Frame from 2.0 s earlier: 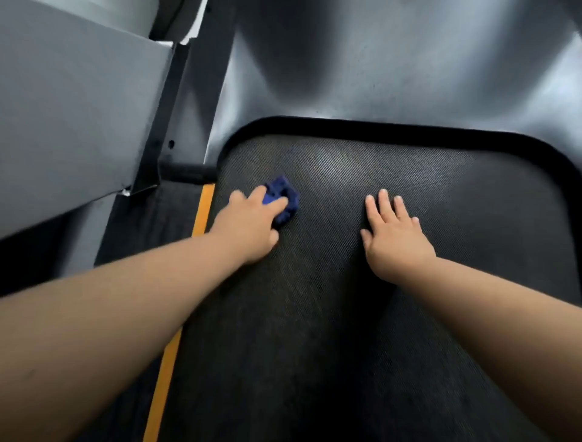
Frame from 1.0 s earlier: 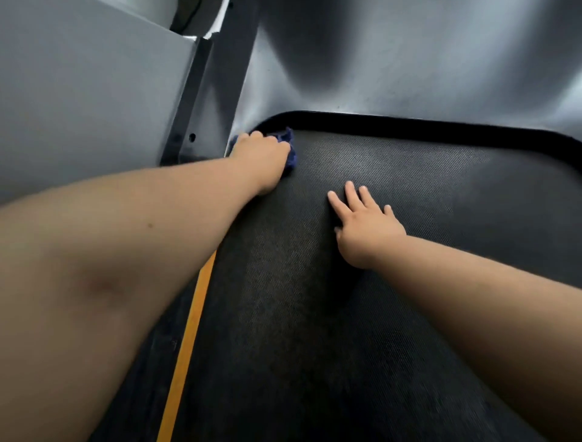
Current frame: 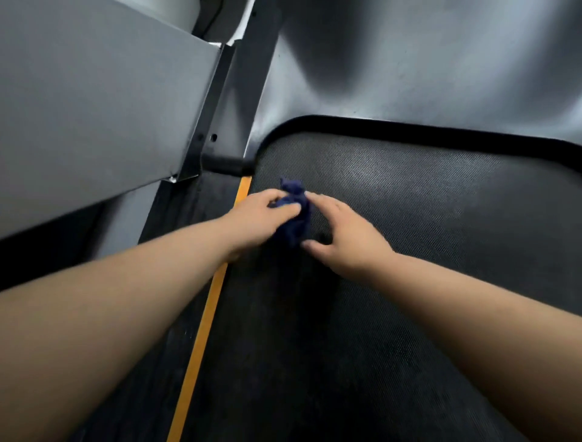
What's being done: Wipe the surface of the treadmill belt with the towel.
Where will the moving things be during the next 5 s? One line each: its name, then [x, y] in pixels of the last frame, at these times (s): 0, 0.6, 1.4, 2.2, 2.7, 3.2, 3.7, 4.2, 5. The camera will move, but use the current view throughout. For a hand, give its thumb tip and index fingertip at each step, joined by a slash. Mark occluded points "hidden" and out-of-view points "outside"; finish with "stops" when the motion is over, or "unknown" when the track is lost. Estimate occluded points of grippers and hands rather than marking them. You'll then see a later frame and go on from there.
dark blue towel: [290, 212] [276, 170] [255, 229] [261, 207] [259, 219] [246, 246] [254, 251] [248, 260] [281, 217]
left hand: [300, 205]/[300, 207] [229, 253]/[213, 208] [228, 252]/[214, 204] [225, 285]/[202, 228] [220, 290]/[202, 229] [210, 293]/[204, 230] [208, 294]/[204, 231] [206, 295]/[211, 257] [205, 298]/[214, 254]
right hand: [303, 236]/[307, 187] [282, 186]/[272, 176] [260, 241]/[244, 210] [264, 221]/[261, 198] [258, 237]/[255, 213] [248, 254]/[236, 239] [264, 261]/[253, 245] [260, 269]/[250, 251] [296, 233]/[286, 215]

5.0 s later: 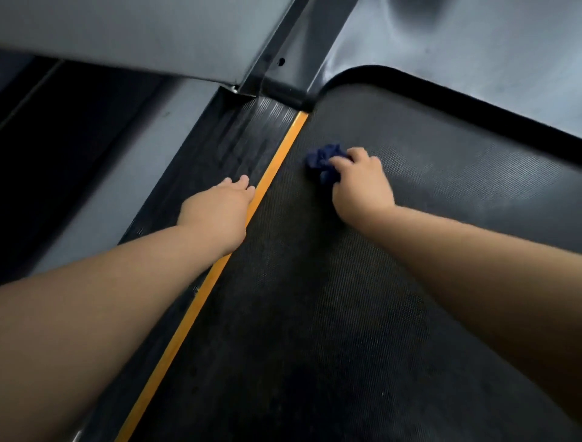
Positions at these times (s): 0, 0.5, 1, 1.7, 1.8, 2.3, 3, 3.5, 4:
dark blue towel: [328, 163] [349, 185] [350, 202] [345, 269] [370, 238] [465, 230] [375, 286] [405, 308] [476, 306]
left hand: [237, 219]/[254, 181] [298, 252]/[298, 195] [298, 252]/[300, 195] [316, 270]/[345, 202] [315, 270]/[347, 200] [315, 270]/[344, 205] [318, 272]/[346, 210] [352, 305]/[395, 239] [366, 315]/[401, 246]
right hand: [339, 183]/[333, 164] [361, 200]/[353, 183] [365, 215]/[358, 202] [371, 288]/[353, 271] [389, 247]/[369, 232] [457, 245]/[457, 227] [376, 304]/[376, 281] [407, 331]/[408, 303] [480, 328]/[481, 303]

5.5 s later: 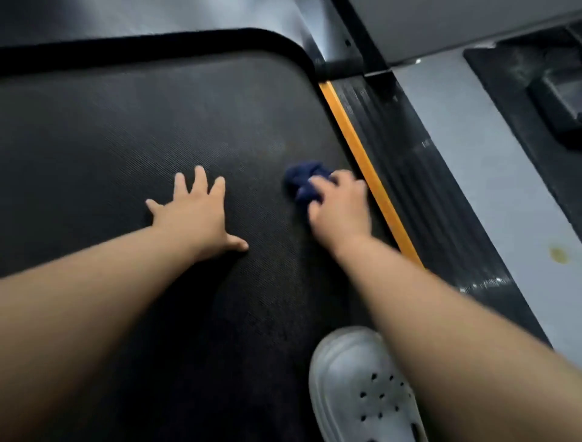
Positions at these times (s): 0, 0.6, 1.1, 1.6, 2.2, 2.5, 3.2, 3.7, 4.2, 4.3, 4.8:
dark blue towel: [310, 183] [328, 142] [325, 134] [281, 184] [284, 139] [231, 177] [233, 245] [316, 217] [321, 202] [334, 236] [355, 242]
left hand: [251, 247]/[221, 174] [247, 249]/[228, 169] [248, 247]/[228, 175] [233, 256]/[228, 173] [197, 248]/[195, 173] [196, 244]/[187, 173] [195, 243]/[182, 184] [196, 244]/[182, 187] [275, 290]/[263, 214] [272, 290]/[262, 216] [271, 293]/[261, 217]
right hand: [315, 198]/[314, 183] [336, 155]/[333, 144] [330, 141]/[332, 135] [294, 191]/[290, 183] [285, 155]/[287, 143] [238, 188]/[231, 172] [237, 262]/[231, 239] [324, 229]/[323, 220] [336, 213]/[321, 202] [350, 239]/[327, 231] [373, 237]/[360, 228]

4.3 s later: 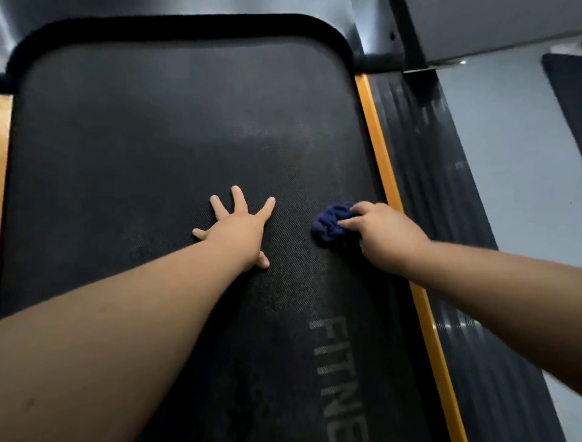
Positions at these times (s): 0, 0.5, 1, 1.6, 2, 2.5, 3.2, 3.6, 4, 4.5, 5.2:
dark blue towel: [336, 225] [355, 235] [356, 195] [311, 211] [313, 208] [300, 275] [297, 248] [304, 253] [271, 273] [217, 276] [152, 215]
left hand: [270, 263]/[274, 195] [268, 266]/[273, 196] [268, 267]/[273, 196] [237, 265]/[226, 186] [225, 262]/[226, 189] [303, 282]/[300, 227] [301, 258]/[293, 240] [305, 270]/[296, 253] [271, 293]/[272, 282] [217, 295]/[221, 287] [156, 228]/[156, 215]
right hand: [351, 231]/[332, 220] [374, 233]/[363, 223] [372, 212]/[365, 194] [317, 232]/[322, 212] [329, 227]/[324, 215] [360, 249]/[350, 213] [343, 249]/[340, 216] [343, 250]/[343, 215] [331, 246]/[336, 213] [261, 252]/[264, 216] [210, 238]/[212, 204]

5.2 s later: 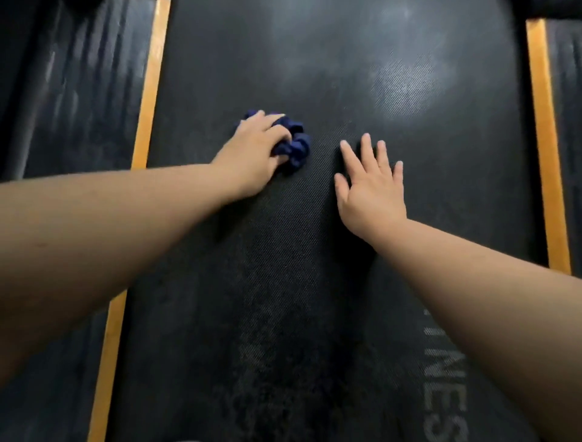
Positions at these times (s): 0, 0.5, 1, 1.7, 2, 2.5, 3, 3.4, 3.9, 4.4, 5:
dark blue towel: [281, 140] [231, 123] [225, 138] [206, 190] [188, 175] [188, 226] [179, 224] [171, 215] [154, 258] [141, 288] [132, 285]
left hand: [282, 154]/[283, 141] [243, 137]/[236, 131] [229, 153]/[229, 143] [185, 199]/[195, 174] [167, 188]/[172, 163] [167, 243]/[180, 220] [123, 308]/[99, 246] [119, 324]/[82, 280] [99, 354]/[92, 285] [101, 352]/[93, 283] [107, 348]/[97, 283]
right hand: [338, 174]/[344, 140] [314, 190]/[316, 154] [294, 174]/[293, 139] [297, 185]/[299, 154] [298, 183]/[299, 150] [263, 199]/[259, 161] [156, 271]/[152, 212] [182, 223]/[175, 205] [161, 288]/[149, 249] [158, 317]/[139, 288] [177, 309]/[129, 286]

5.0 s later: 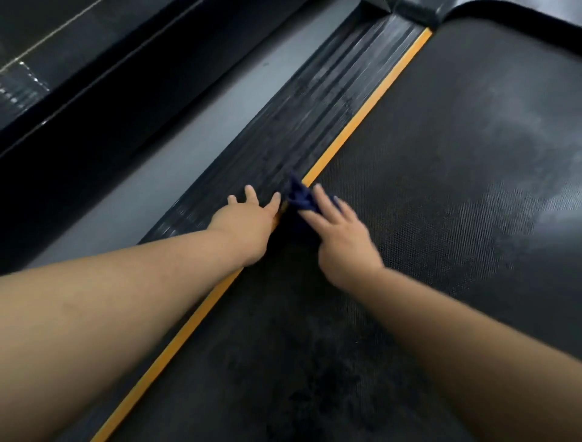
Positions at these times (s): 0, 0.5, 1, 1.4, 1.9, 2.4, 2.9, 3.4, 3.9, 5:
dark blue towel: [305, 202] [330, 192] [320, 205] [316, 204] [326, 218] [355, 237] [276, 249] [278, 265] [350, 285] [418, 331]
left hand: [252, 237]/[276, 188] [261, 239]/[294, 181] [259, 238]/[290, 182] [256, 237]/[289, 182] [257, 237]/[290, 182] [255, 238]/[289, 181] [257, 238]/[288, 182] [259, 242]/[288, 186] [319, 269]/[340, 238] [367, 299]/[422, 272]
right hand: [321, 240]/[301, 202] [324, 216]/[332, 184] [291, 238]/[299, 200] [307, 224]/[309, 208] [302, 242]/[308, 240] [331, 264]/[328, 223] [265, 260]/[264, 239] [271, 273]/[259, 251] [337, 317]/[327, 293] [406, 349]/[407, 321]

